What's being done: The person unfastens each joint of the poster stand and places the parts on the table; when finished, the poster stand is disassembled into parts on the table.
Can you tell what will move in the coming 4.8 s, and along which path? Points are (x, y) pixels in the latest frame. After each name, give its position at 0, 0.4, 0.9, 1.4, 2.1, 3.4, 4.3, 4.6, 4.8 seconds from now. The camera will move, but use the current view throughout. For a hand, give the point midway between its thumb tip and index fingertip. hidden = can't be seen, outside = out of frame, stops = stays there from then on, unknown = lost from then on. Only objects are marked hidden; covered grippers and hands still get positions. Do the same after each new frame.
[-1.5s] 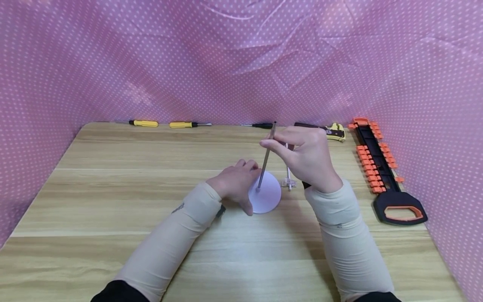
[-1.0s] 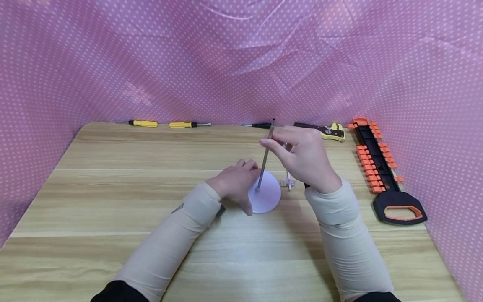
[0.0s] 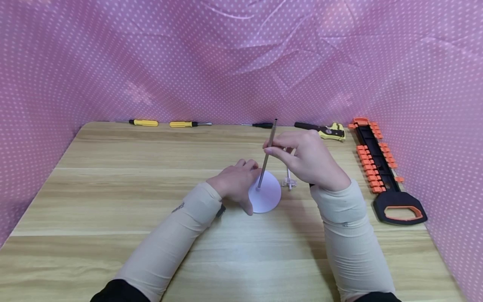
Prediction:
thin metal rod: (267, 156) (267, 156) (279, 139) (298, 130) (300, 127) (303, 131) (305, 134) stops
right hand: (263, 150) (262, 149) (277, 129) (296, 113) (301, 110) (304, 109) stops

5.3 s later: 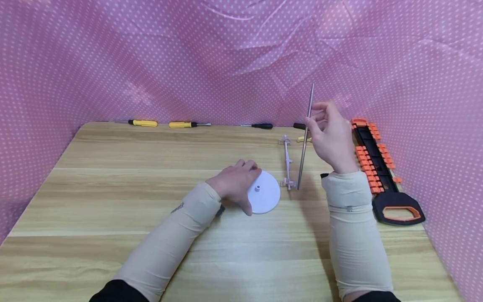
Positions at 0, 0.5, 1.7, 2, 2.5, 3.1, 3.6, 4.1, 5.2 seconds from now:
thin metal rod: (305, 139) (305, 142) (303, 149) (303, 150) (303, 150) (302, 152) (301, 153) (300, 155) (299, 159)
right hand: (304, 112) (304, 115) (301, 121) (301, 123) (301, 122) (298, 125) (297, 126) (296, 128) (294, 133)

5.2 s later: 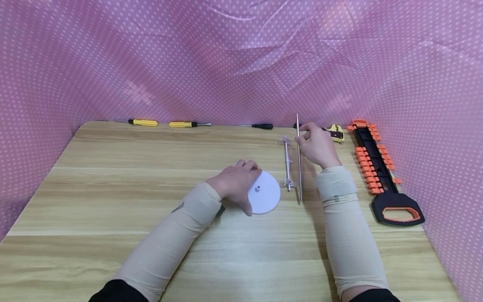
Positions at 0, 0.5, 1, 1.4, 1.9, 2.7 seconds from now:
thin metal rod: (299, 159) (299, 165) (299, 170) (299, 172) stops
right hand: (294, 134) (294, 140) (294, 147) (293, 152) (291, 154) (291, 157)

